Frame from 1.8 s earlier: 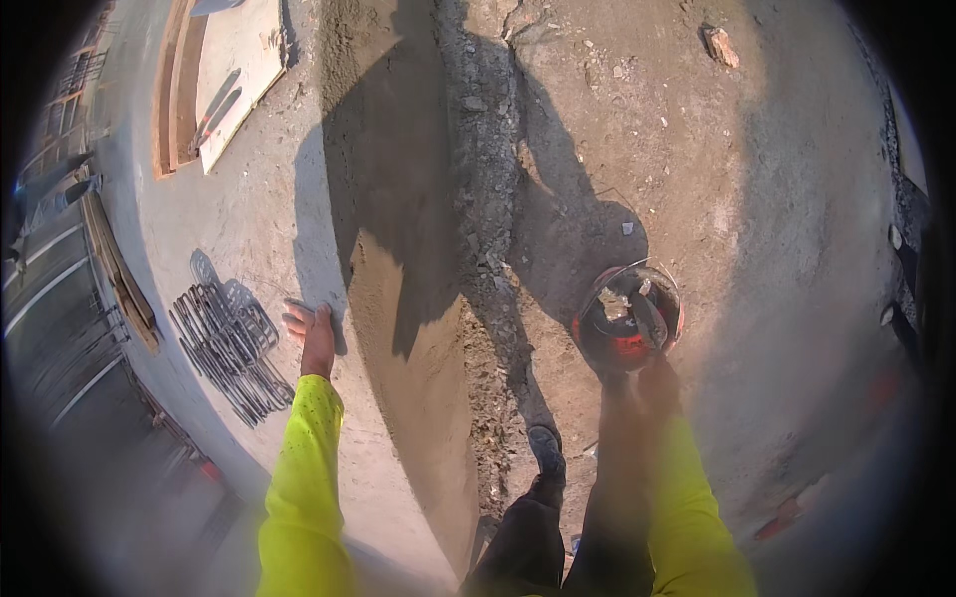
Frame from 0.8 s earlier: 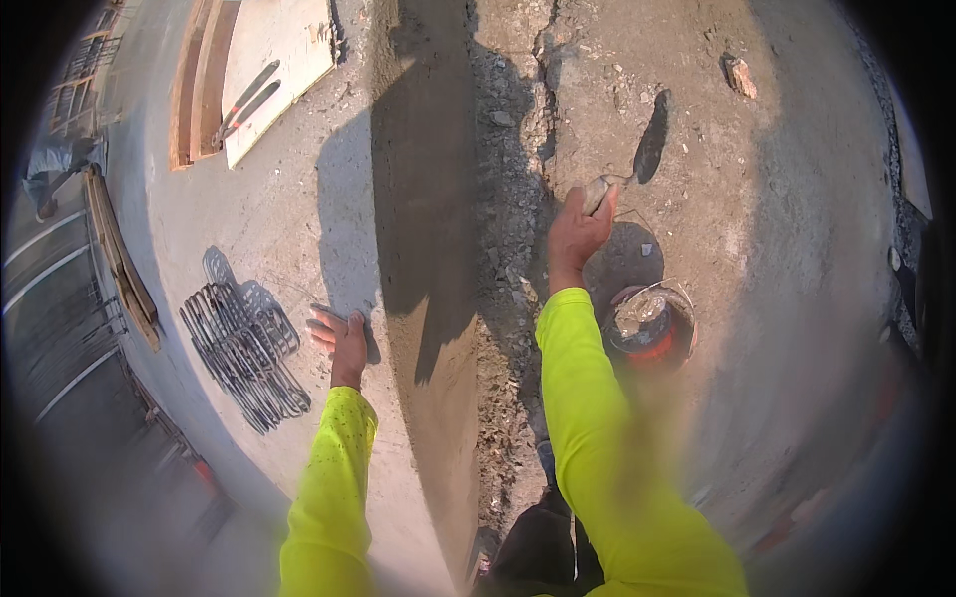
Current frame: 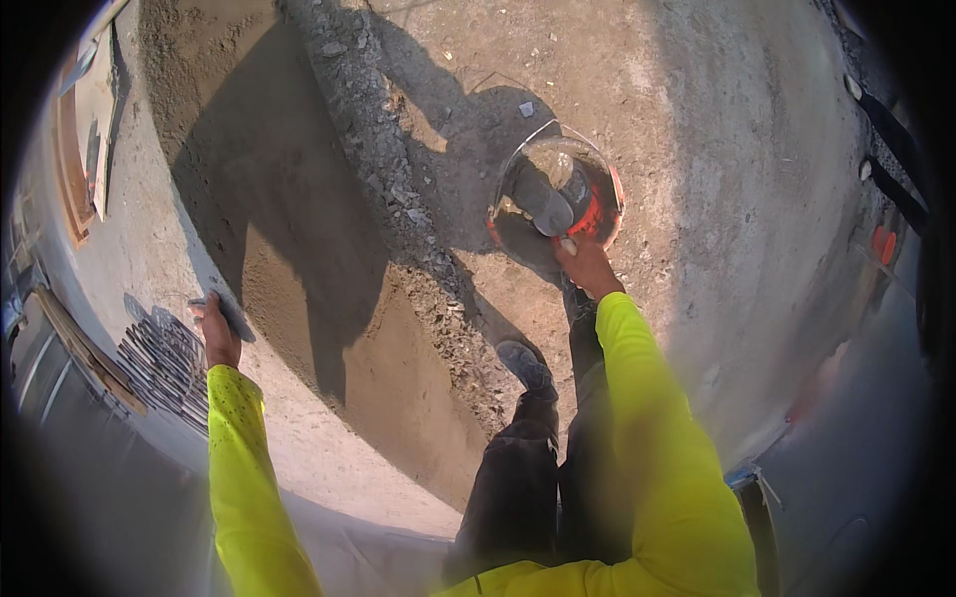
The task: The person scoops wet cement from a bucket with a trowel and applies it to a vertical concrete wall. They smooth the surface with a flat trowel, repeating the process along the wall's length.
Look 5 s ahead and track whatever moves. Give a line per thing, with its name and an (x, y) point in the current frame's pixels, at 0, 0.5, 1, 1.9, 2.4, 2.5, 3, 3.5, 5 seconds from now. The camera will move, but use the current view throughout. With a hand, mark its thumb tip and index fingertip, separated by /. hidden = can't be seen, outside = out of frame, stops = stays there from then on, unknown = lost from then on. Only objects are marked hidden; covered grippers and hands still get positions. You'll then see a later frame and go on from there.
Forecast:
rounded trowel with wooden handle: (550, 216) (501, 102) (269, 152) (538, 245) (490, 179) (243, 223) (560, 243) (572, 305) (544, 305)
left hand: (212, 294)/(201, 304) (191, 304)/(172, 318) (185, 298)/(167, 310) (207, 306)/(193, 317) (189, 316)/(174, 328) (195, 311)/(180, 323) (204, 313)/(190, 321) (263, 397)/(248, 416) (226, 376)/(206, 384)
right hand: (560, 255)/(569, 248) (492, 159)/(498, 142) (269, 213)/(280, 176) (542, 299)/(545, 285) (367, 226)/(407, 193) (286, 271)/(301, 237) (546, 269)/(557, 260) (571, 363)/(565, 353) (568, 355)/(552, 329)

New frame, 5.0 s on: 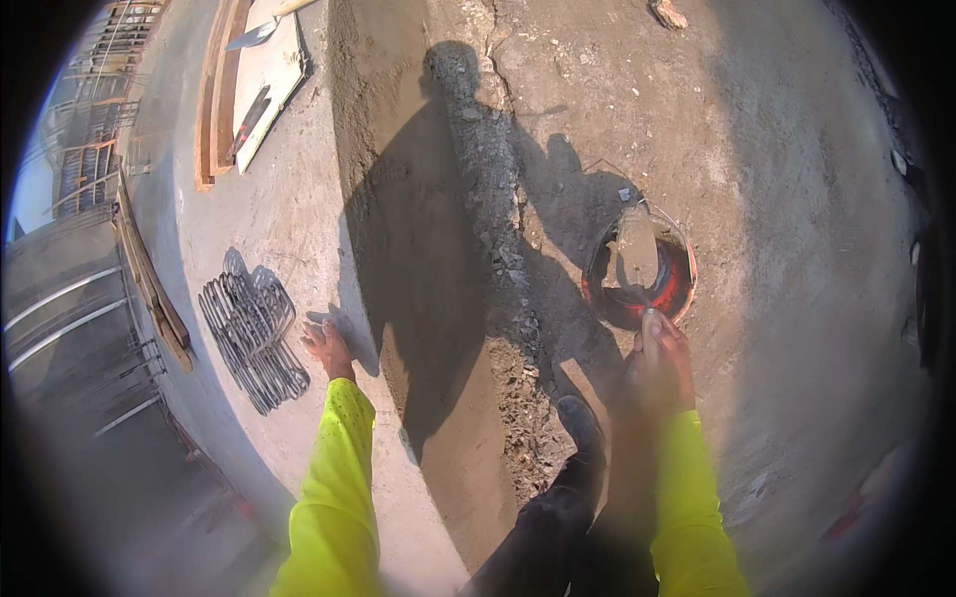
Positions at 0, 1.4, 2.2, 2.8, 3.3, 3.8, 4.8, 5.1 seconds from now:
rounded trowel with wooden handle: (642, 281) (642, 274) (511, 244) (629, 287) (650, 219) (607, 312) (649, 285) (649, 285)
flat trowel with teal handle: hidden hidden hidden (626, 398) (626, 398) (626, 398) (720, 428) (387, 315)
left hand: (335, 317)/(307, 322) (336, 270)/(312, 281) (316, 274)/(291, 282) (338, 281)/(315, 293) (319, 284)/(295, 295) (328, 286)/(305, 295) (343, 256)/(317, 250) (317, 221)/(291, 217)
right hand: (658, 321)/(645, 307) (645, 294)/(639, 290) (458, 302)/(474, 269) (624, 321)/(621, 315) (578, 270)/(597, 243) (550, 349)/(564, 329) (715, 445)/(716, 440) (423, 351)/(438, 342)

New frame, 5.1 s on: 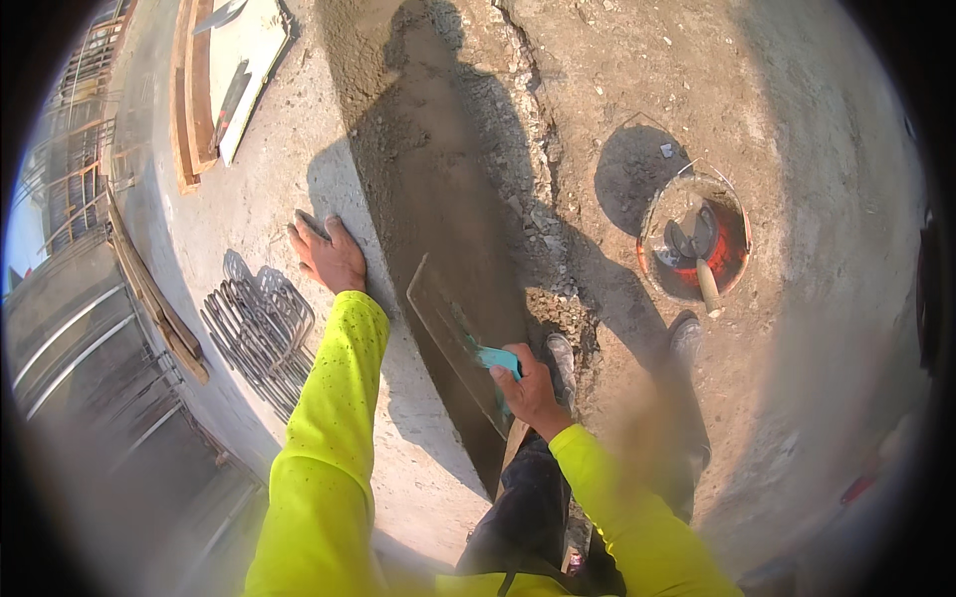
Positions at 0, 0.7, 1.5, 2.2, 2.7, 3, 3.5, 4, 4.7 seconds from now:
flat trowel with teal handle: (466, 346) (360, 205) (423, 241) (337, 26) (300, 30) outside (351, 9) outside outside
left hand: (331, 215)/(295, 214) (320, 208)/(289, 205) (317, 194)/(287, 192) (305, 140)/(275, 145) outside (250, 52)/(260, 31) outside outside outside
right hand: (497, 368)/(510, 351) (399, 260)/(421, 251) (443, 272)/(458, 275) (379, 107)/(398, 111) (350, 96)/(373, 103) (375, 67)/(397, 77) (380, 71)/(398, 84) (352, 38)/(374, 46) outside

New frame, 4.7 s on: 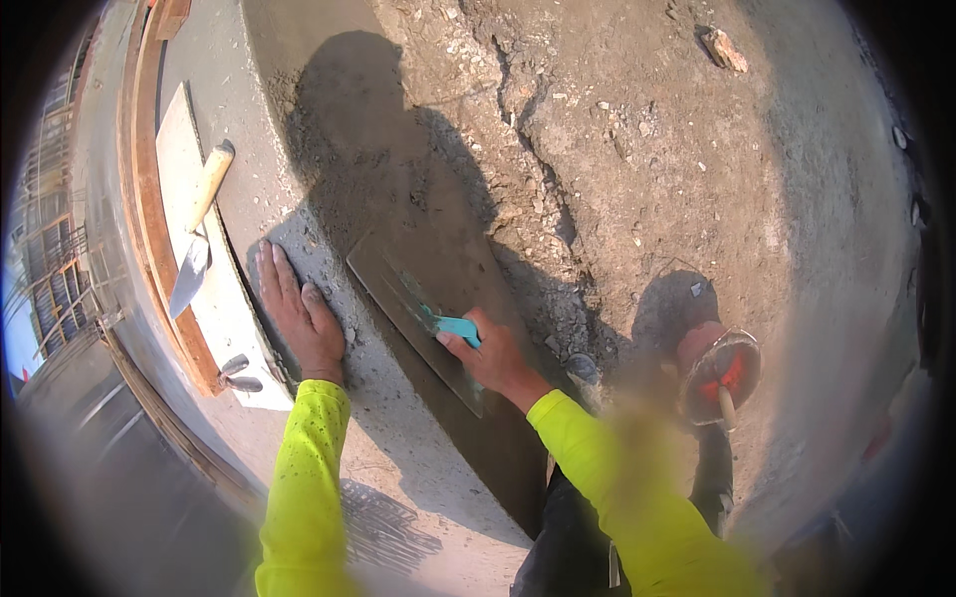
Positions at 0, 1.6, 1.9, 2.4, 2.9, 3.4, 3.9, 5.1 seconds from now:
flat trowel with teal handle: (420, 321) (425, 152) (476, 313) (510, 384) (495, 430) (519, 459) (485, 402) (761, 406)
left hand: (308, 275)/(278, 235) (292, 258)/(265, 222) (302, 268)/(276, 231) (337, 277)/(310, 239) (337, 291)/(308, 254) (318, 308)/(294, 276) (389, 423)/(359, 399) (490, 525)/(466, 507)
right hand: (443, 271)/(466, 272) (391, 135)/(412, 151) (463, 283)/(480, 292) (521, 358)/(532, 362) (513, 431)/(526, 425) (491, 472)/(506, 450) (502, 481)/(516, 474) (737, 483)/(738, 478)

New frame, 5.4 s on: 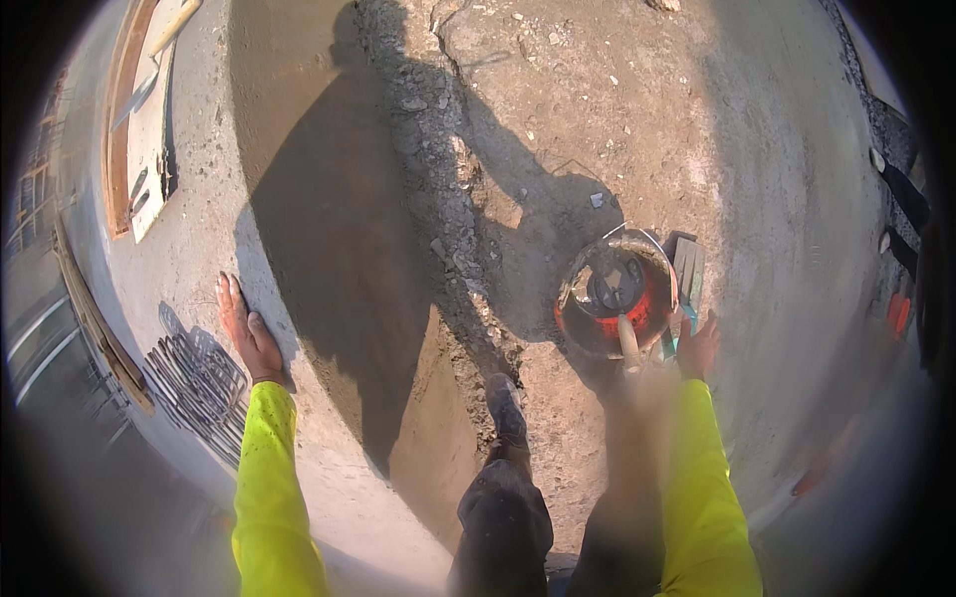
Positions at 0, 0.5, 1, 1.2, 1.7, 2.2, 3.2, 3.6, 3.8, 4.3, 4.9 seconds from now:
rounded trowel with wooden handle: (624, 316) (620, 298) (623, 290) (634, 305) (718, 423) (766, 529) (799, 427) (817, 393) (831, 401) (863, 390) hidden
left hand: (252, 310)/(232, 278) (287, 308)/(262, 272) (601, 286)/(583, 246) (614, 289)/(611, 273) (668, 354)/(650, 317) (788, 548)/(806, 519) (850, 447)/(852, 433) (851, 452)/(853, 439) (848, 471)/(850, 460) (853, 498)/(855, 487) unknown
right hand: (689, 319)/(705, 316) (634, 331)/(647, 311) (658, 334)/(666, 315) (679, 351)/(685, 327) (754, 470)/(755, 463) (800, 556)/(795, 554) (821, 432)/(819, 433) (838, 399)/(836, 399) (852, 406)/(850, 406) (896, 440)/(896, 438) unknown

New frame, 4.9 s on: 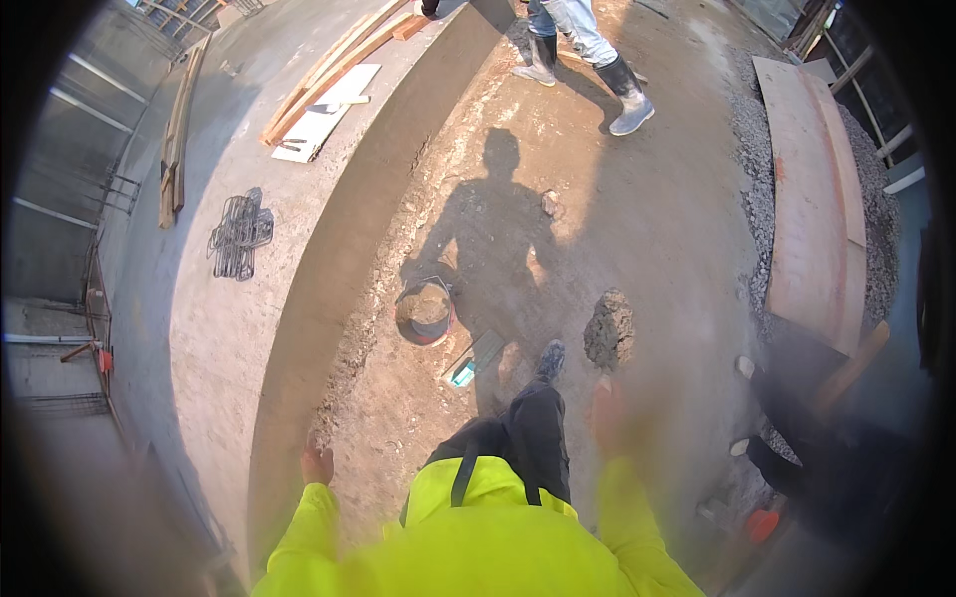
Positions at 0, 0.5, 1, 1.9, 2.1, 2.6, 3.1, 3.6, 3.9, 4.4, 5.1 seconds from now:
rounded trowel with wooden handle: (609, 346) (488, 89) (464, 63) (428, 123) (419, 128) (418, 123) (406, 133) (412, 133) (405, 138) (419, 110) (420, 114)
left hand: (329, 450)/(311, 425) (316, 186)/(304, 167) (287, 139)/(280, 134) (398, 69)/(398, 64) (395, 67)/(395, 63) (399, 68)/(399, 64) (399, 70)/(398, 67) (399, 67)/(399, 64) stops
right hand: (598, 387)/(597, 387) (489, 109)/(487, 111) (454, 73)/(455, 76) (421, 127)/(429, 126) (411, 132)/(417, 133) (420, 124)/(419, 129) (409, 133)/(407, 138) (412, 133)/(411, 140) (408, 137)/(406, 144) (422, 111)/(418, 115) (424, 109)/(424, 115)

